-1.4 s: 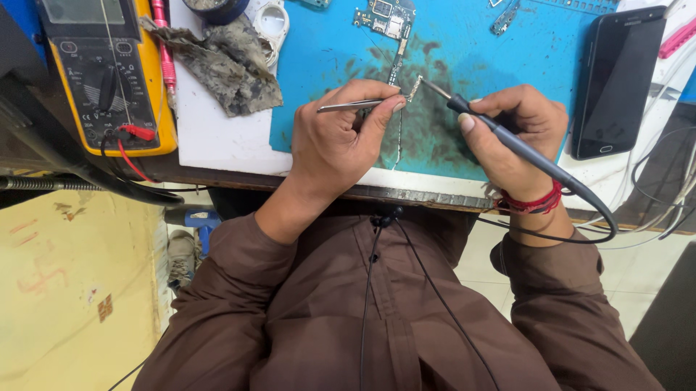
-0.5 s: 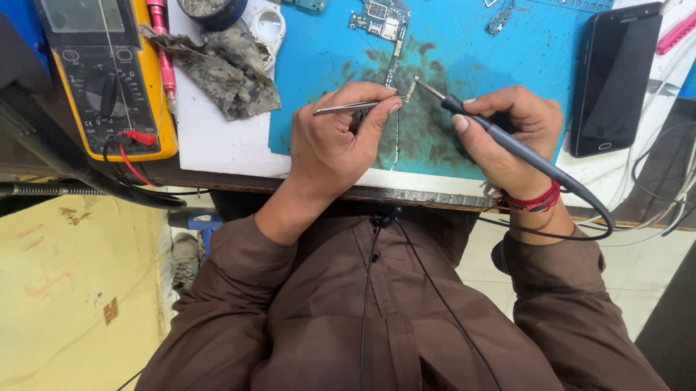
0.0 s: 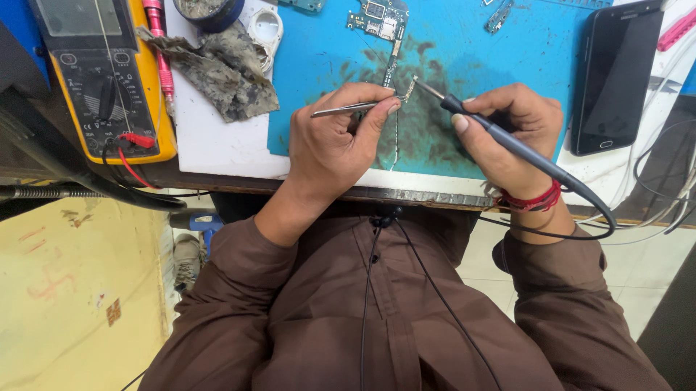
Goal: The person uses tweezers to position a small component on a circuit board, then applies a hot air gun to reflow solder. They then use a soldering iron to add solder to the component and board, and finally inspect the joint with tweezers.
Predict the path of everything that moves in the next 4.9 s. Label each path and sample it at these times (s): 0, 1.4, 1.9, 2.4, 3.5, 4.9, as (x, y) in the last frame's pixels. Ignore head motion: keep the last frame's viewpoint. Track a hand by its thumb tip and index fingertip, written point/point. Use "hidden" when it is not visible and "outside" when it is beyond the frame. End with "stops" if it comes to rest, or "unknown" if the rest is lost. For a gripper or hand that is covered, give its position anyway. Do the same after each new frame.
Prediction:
grey soldering iron: (507, 141) (508, 142) (508, 146) (507, 144) (506, 150) (451, 109)
metal tweezers: (351, 108) (351, 108) (351, 108) (351, 108) (345, 106) (222, 218)
left hand: (393, 102)/(387, 95) (394, 103)/(387, 96) (393, 103)/(387, 96) (394, 104)/(387, 95) (389, 98)/(383, 93) (255, 209)/(250, 183)
right hand: (461, 116)/(472, 109) (462, 119)/(472, 111) (459, 124)/(471, 117) (461, 120)/(471, 113) (456, 129)/(467, 126) (378, 78)/(407, 62)

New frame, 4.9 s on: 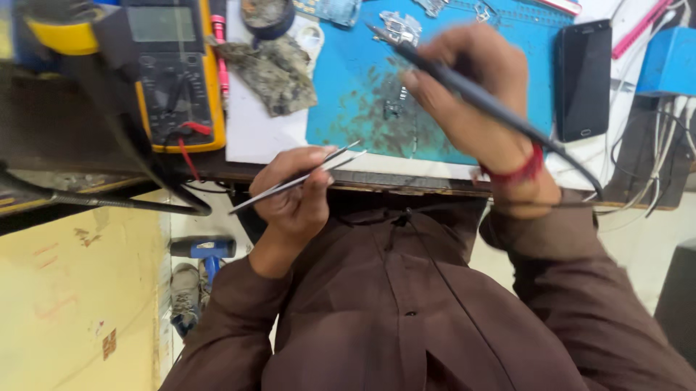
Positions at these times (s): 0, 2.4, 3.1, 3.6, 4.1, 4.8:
metal tweezers: (298, 179) (364, 211) (512, 156) (487, 159) (497, 122) (494, 115)
small connector strip: (403, 92) (403, 92) (403, 92) (403, 92) (428, 104) (423, 105)
left hand: (324, 170)/(319, 153) (400, 205)/(388, 168) (440, 189)/(427, 144) (446, 146)/(425, 111) (438, 139)/(421, 106) (434, 137)/(418, 110)

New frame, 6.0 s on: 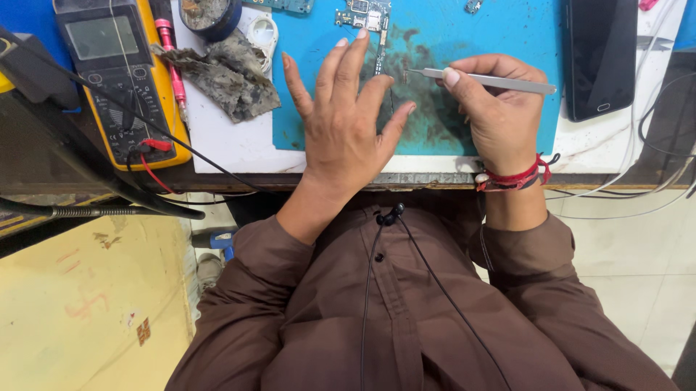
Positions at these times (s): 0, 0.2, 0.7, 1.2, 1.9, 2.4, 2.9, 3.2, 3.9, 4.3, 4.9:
metal tweezers: (483, 80) (482, 87) (463, 102) (459, 94) (471, 82) (461, 75) (462, 73) (459, 74) (458, 77) (458, 79) (457, 83)
small connector strip: (405, 71) (404, 72) (389, 82) (379, 79) (394, 69) (380, 76) stops
left hand: (410, 106)/(386, 84) (409, 102)/(381, 85) (393, 95)/(380, 89) (378, 95)/(372, 85) (353, 128)/(316, 99) (380, 116)/(357, 89) (389, 122)/(370, 102) (392, 127)/(379, 104) (389, 121)/(365, 89) (389, 120)/(372, 92) (380, 116)/(370, 100)
right hand: (452, 72)/(452, 71) (454, 78)/(453, 77) (437, 94)/(440, 89) (442, 99)/(449, 79) (458, 77)/(460, 70) (432, 71)/(436, 68) (429, 71)/(434, 68) (426, 73)/(432, 70) (425, 74)/(432, 70) (424, 75)/(432, 73) (423, 77)/(431, 76)

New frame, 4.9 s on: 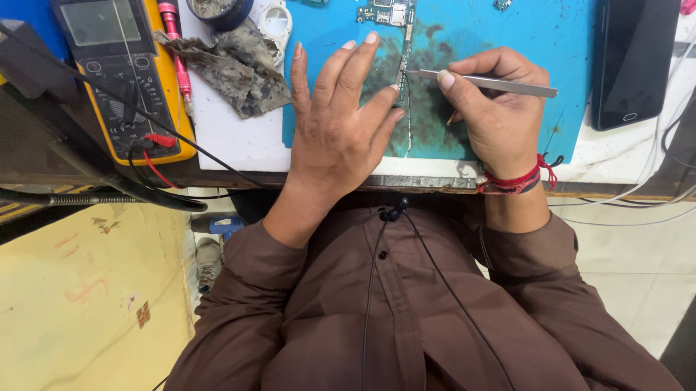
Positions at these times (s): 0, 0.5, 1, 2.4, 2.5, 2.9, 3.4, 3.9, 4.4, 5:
metal tweezers: (482, 83) (481, 84) (476, 86) (473, 98) (474, 98) (471, 99) (473, 99) (476, 95) (469, 96) (466, 95)
left hand: (396, 114)/(387, 96) (386, 108)/(376, 91) (389, 109)/(382, 96) (394, 107)/(384, 93) (395, 107)/(388, 92) (392, 109)/(399, 90) (392, 110)/(398, 94) (394, 109)/(394, 86) stops
right hand: (446, 75)/(454, 73) (445, 75)/(453, 74) (440, 75)/(450, 75) (442, 84)/(451, 87) (441, 83)/(451, 85) (440, 84)/(450, 86) (442, 84)/(452, 86) (446, 83)/(455, 79) (438, 85)/(448, 80) (435, 84)/(445, 77)

